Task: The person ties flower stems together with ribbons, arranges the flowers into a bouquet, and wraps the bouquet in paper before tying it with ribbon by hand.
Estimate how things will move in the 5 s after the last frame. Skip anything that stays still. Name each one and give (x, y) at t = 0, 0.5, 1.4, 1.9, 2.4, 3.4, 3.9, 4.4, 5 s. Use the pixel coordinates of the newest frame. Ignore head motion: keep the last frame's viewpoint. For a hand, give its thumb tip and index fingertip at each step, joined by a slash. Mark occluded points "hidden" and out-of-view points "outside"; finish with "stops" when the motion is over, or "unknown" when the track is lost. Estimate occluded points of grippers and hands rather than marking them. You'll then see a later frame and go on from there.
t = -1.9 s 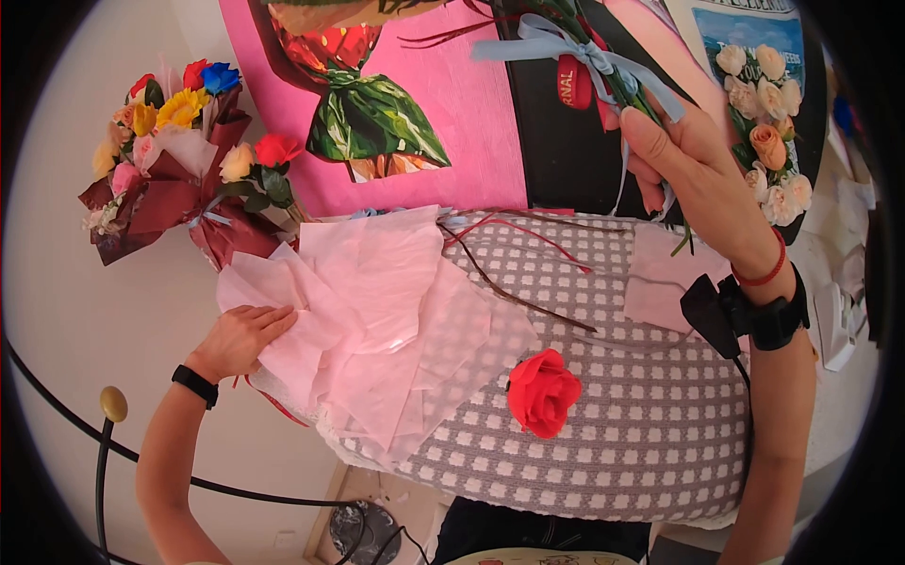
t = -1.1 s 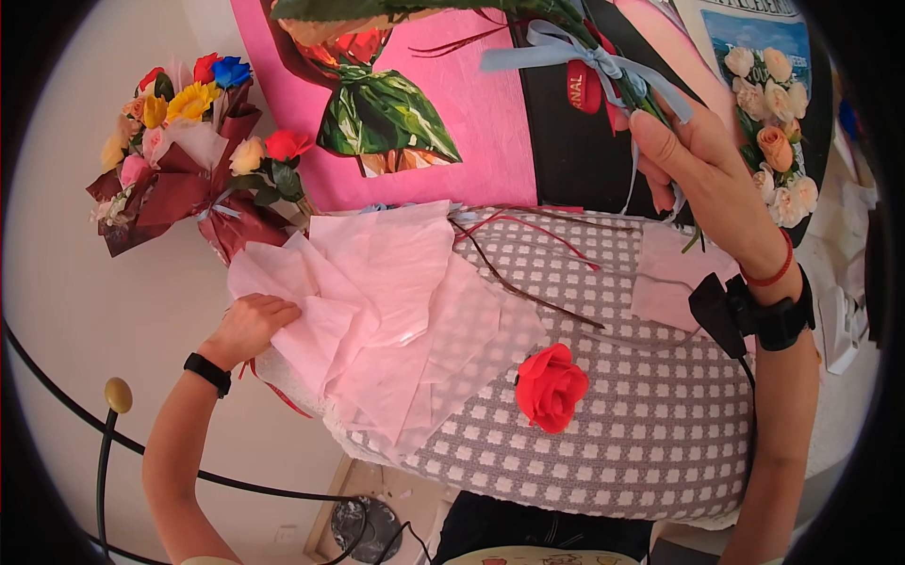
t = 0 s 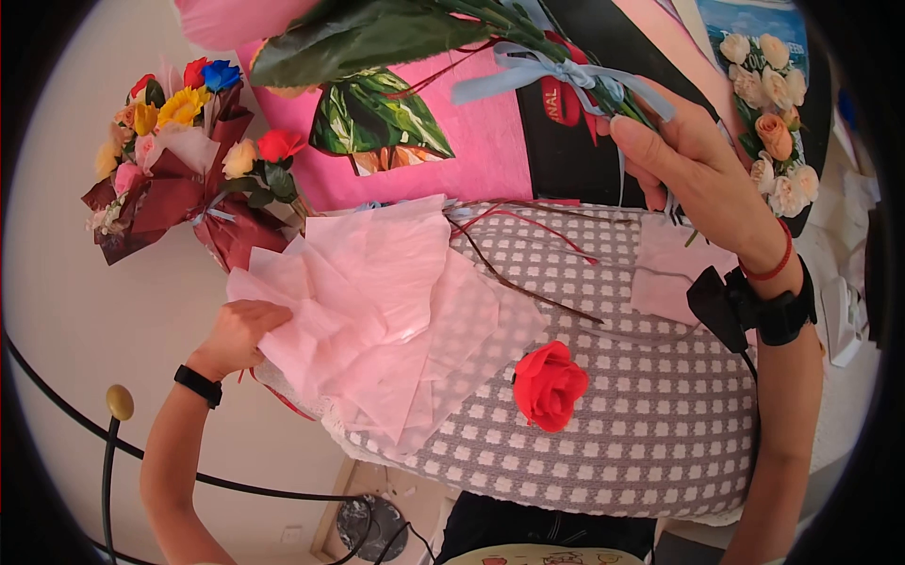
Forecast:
ribbon-tied bunch of multicolored roses: (452, 25) (435, 25) outside outside outside outside outside outside outside
folded pink wrapping paper: (356, 290) (379, 267) (293, 172) (315, 208) (380, 233) (405, 308) (357, 254) (219, 136) (182, 141)
sheer pink tissue sheets: (467, 339) (467, 339) (467, 339) (467, 339) (467, 339) (467, 339) (395, 340) (271, 212) (194, 202)
left hand: (269, 343)/(282, 318) (364, 315)/(365, 265) (250, 221)/(256, 186) (269, 252)/(271, 206) (316, 261)/(325, 213) (352, 386)/(389, 339) (323, 313)/(323, 285) (222, 236)/(225, 224) (160, 235)/(161, 222)
right hand: (615, 127)/(595, 127) (611, 130)/(603, 141) (629, 109)/(606, 107) (633, 106)/(601, 90) (636, 102)/(604, 88) (628, 116)/(613, 117) (638, 113)/(613, 114) (642, 108)/(625, 120) (644, 106)/(618, 101)

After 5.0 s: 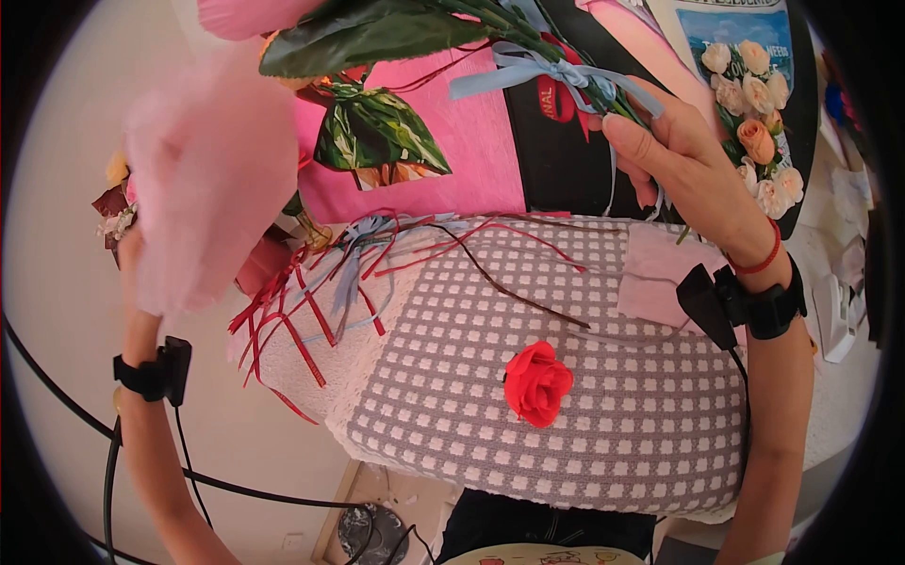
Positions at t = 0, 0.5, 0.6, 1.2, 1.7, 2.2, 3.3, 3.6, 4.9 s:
ribbon-tied bunch of multicolored roses: (445, 21) (454, 20) (454, 23) (450, 14) (449, 17) (449, 22) outside outside (433, 13)
folded pink wrapping paper: (198, 155) (382, 320) (385, 322) (386, 313) (387, 318) (326, 302) stops
sheer pink tissue sheets: (212, 212) (422, 376) (423, 380) (355, 323) stops
left hand: (175, 242)/(176, 229) (341, 395)/(364, 347) (350, 399)/(366, 347) (372, 370)/(379, 327) (388, 348)/(395, 303) (385, 239)/(390, 229) (544, 127)/(546, 113) (543, 107)/(537, 79) (567, 102)/(571, 105)
right hand: (608, 125)/(590, 121) (611, 120)/(590, 117) (610, 122)/(592, 124) (608, 121)/(597, 132) (608, 120)/(600, 130) (604, 125)/(597, 134) (616, 100)/(605, 115) (613, 100)/(587, 110) (590, 144)/(588, 98)

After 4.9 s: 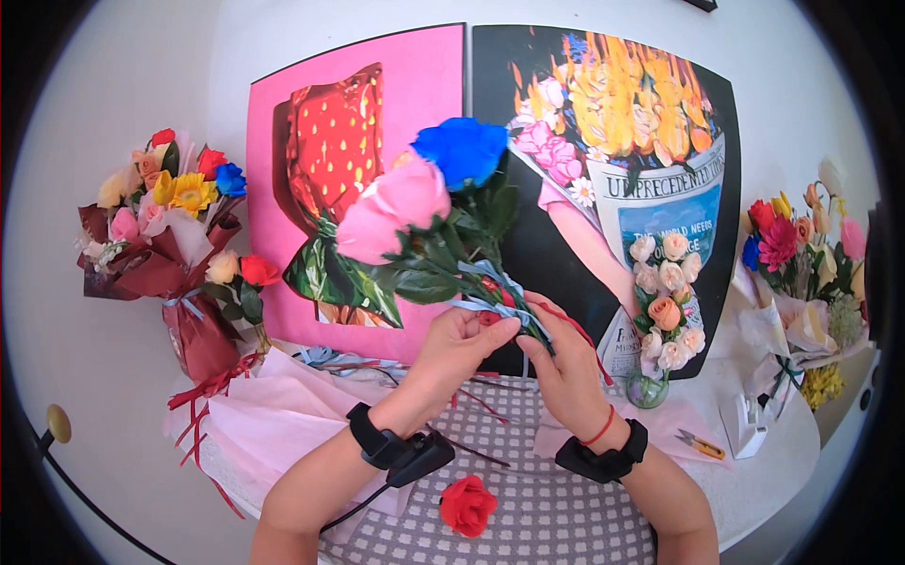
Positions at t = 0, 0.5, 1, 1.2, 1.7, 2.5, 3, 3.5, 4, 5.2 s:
ribbon-tied bunch of multicolored roses: (438, 219) (494, 247) (535, 284) (568, 272) (551, 259) (545, 233) (560, 240) (485, 277) (502, 303) (555, 367)
left hand: (517, 316)/(518, 312) (522, 346)/(516, 328) (525, 402)/(533, 371) (541, 408)/(541, 368) (521, 369)/(513, 312) (527, 347)/(513, 333) (525, 352)/(504, 319) (512, 384)/(516, 359) (462, 360)/(478, 332) (560, 352)/(570, 299)
right hand: (526, 340)/(531, 304) (534, 354)/(531, 315) (534, 371)/(537, 343) (548, 367)/(541, 345) (533, 377)/(538, 340) (532, 373)/(523, 351) (536, 370)/(531, 354) (503, 380)/(503, 352) (557, 341)/(567, 317) (596, 390)/(587, 276)

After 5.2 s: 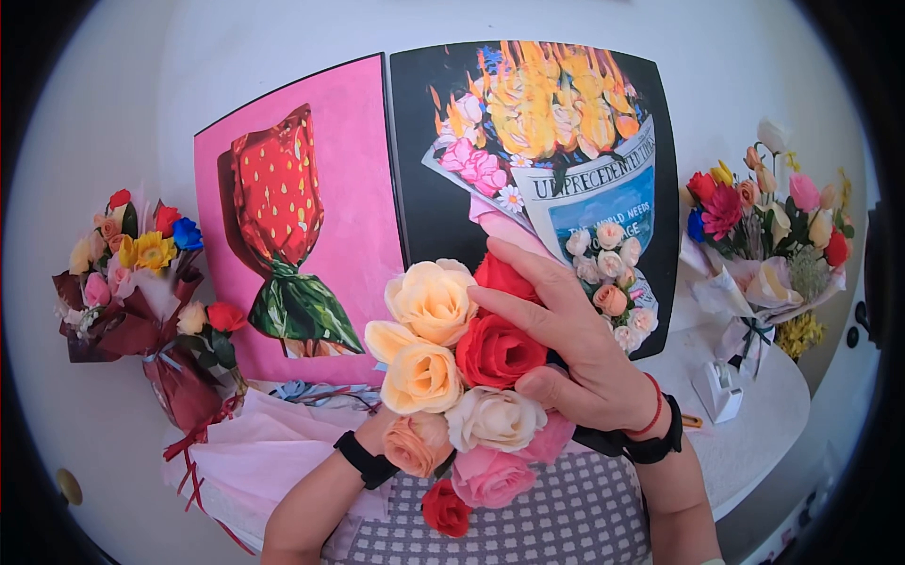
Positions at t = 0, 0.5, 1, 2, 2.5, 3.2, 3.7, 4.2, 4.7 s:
ribbon-tied bunch of multicolored roses: (474, 374) (462, 371) (443, 362) (460, 370) (433, 369) (373, 307) (349, 289) (372, 284) (401, 255)
left hand: (477, 360)/(490, 309) (489, 371)/(476, 298) (472, 359)/(466, 301) (475, 348)/(473, 315) (451, 358)/(453, 334) (432, 353)/(438, 341) (431, 340)/(442, 329) (452, 357)/(455, 333) (452, 362)/(460, 331)
right hand: (509, 391)/(484, 292) (554, 384)/(500, 283) (549, 333)/(542, 283) (551, 334)/(545, 285) (568, 355)/(550, 286) (539, 347)/(526, 279) (440, 393)/(437, 351) (439, 389)/(442, 351) (452, 380)/(452, 329)

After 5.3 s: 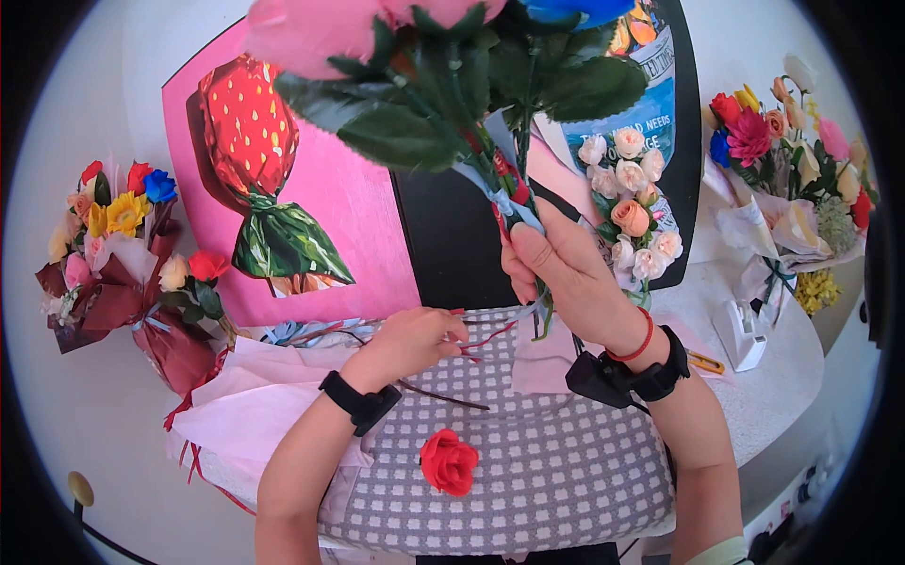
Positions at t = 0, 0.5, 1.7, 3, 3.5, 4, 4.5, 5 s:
ribbon-tied bunch of multicolored roses: (452, 78) (443, 88) (443, 90) (448, 99) (428, 111) (410, 113) (417, 128) (431, 128)
dark brown ribbon: (424, 393) (424, 393) (462, 320) (468, 326) (455, 328) (446, 272) (443, 270) (456, 245)
left hand: (454, 354)/(459, 343) (461, 350)/(460, 338) (453, 358)/(450, 349) (466, 373)/(470, 368) (437, 329)/(440, 322) (446, 268)/(450, 264) (447, 248)/(486, 225) (447, 281)/(439, 274)
right hand: (516, 229)/(506, 240) (511, 240)/(505, 248) (514, 235)/(514, 247) (532, 218)/(538, 241) (527, 228)/(539, 249) (513, 243)/(522, 259) (491, 255)/(480, 281) (492, 255)/(461, 261)

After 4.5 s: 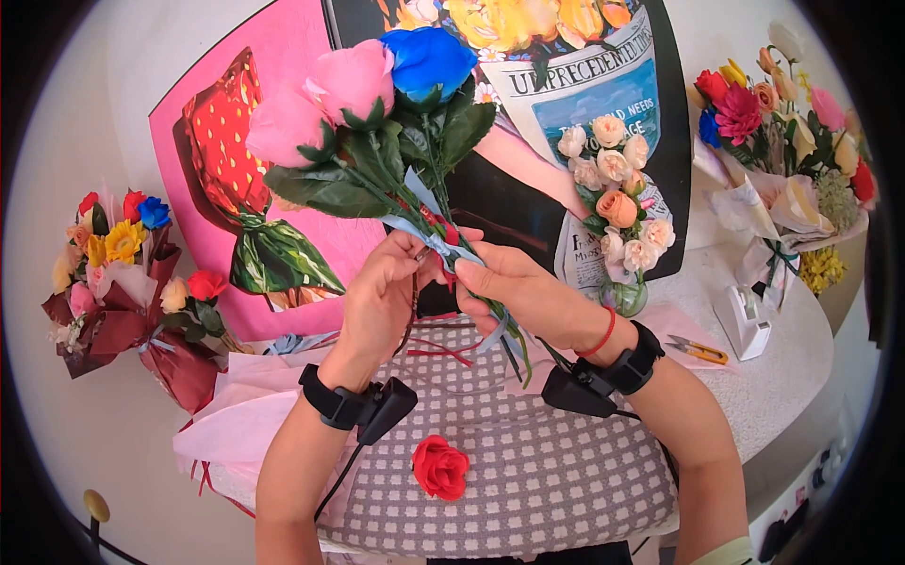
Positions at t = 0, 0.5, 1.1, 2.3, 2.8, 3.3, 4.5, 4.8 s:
ribbon-tied bunch of multicolored roses: (375, 141) (388, 139) (353, 156) (353, 170) (325, 275) (357, 332) (292, 188) (334, 88)
dark brown ribbon: (414, 280) (427, 254) (453, 218) (457, 252) (419, 299) (420, 308) (403, 272) (427, 201)
left hand: (413, 258)/(455, 231) (417, 291)/(412, 284) (412, 267)/(411, 291) (428, 254)/(429, 269) (419, 262)/(406, 267) (358, 242)/(365, 237) (395, 403)/(396, 400) (345, 316)/(354, 306)
right hand: (459, 262)/(452, 288) (459, 262)/(431, 270) (449, 278)/(439, 227) (467, 275)/(458, 202) (474, 313)/(430, 269) (481, 326)/(429, 307) (450, 288)/(416, 226) (488, 249)/(428, 212)

